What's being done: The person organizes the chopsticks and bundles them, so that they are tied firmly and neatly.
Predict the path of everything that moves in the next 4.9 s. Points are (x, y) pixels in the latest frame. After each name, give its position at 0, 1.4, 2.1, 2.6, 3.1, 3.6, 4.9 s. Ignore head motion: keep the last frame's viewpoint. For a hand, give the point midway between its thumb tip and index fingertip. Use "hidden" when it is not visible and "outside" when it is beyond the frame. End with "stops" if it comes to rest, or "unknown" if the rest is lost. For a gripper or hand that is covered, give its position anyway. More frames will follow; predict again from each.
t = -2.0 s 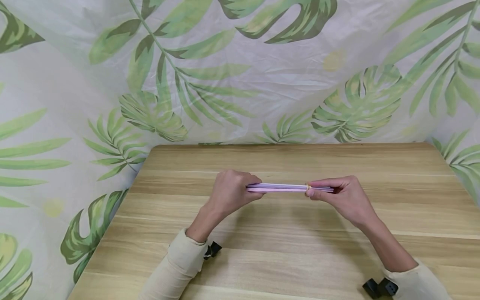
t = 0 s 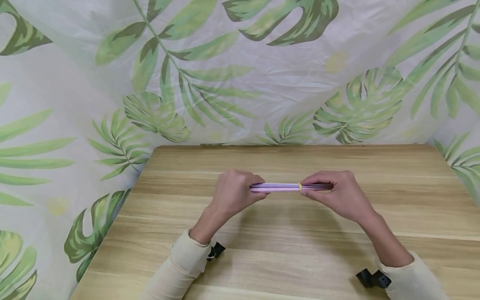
bundle of purple chopsticks: (285, 187) (279, 195) (280, 194) (282, 193) (287, 192) (289, 196) (288, 210)
yellow rubber band: (300, 187) (294, 195) (290, 194) (292, 193) (288, 192) (285, 195) (288, 209)
left hand: (256, 188) (263, 196) (262, 194) (262, 194) (261, 194) (255, 196) (249, 209)
right hand: (292, 189) (279, 196) (280, 195) (282, 195) (293, 194) (308, 199) (309, 212)

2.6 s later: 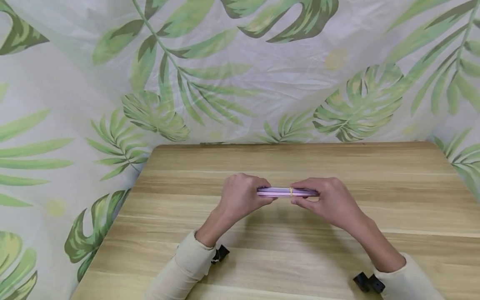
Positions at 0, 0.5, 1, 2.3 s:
bundle of purple chopsticks: (282, 192) (287, 190) (289, 195) (288, 208)
yellow rubber band: (292, 192) (288, 190) (285, 194) (288, 207)
left hand: (262, 193) (261, 193) (255, 195) (249, 208)
right hand: (283, 194) (294, 192) (309, 197) (310, 211)

